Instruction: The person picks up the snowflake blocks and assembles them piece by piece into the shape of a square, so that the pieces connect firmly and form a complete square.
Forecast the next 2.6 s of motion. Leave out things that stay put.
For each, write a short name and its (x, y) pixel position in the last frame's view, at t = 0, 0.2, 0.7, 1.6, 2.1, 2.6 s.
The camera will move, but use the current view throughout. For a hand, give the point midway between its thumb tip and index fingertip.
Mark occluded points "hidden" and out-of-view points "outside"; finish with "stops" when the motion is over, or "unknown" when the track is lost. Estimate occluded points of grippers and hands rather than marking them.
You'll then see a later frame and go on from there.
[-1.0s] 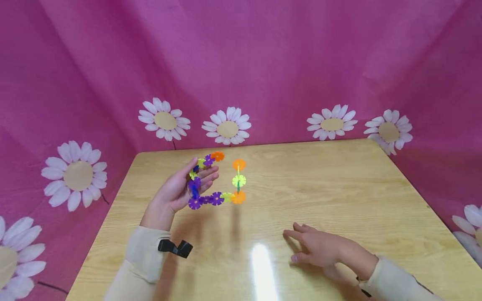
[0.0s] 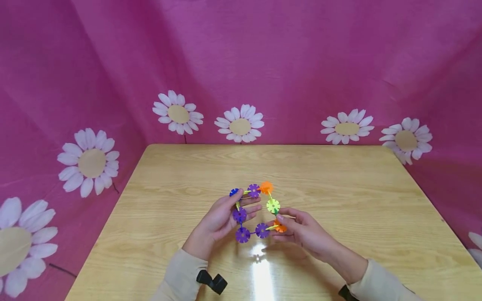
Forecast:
right hand: (276, 214) (277, 214) (275, 197) (276, 190) (276, 190) unknown

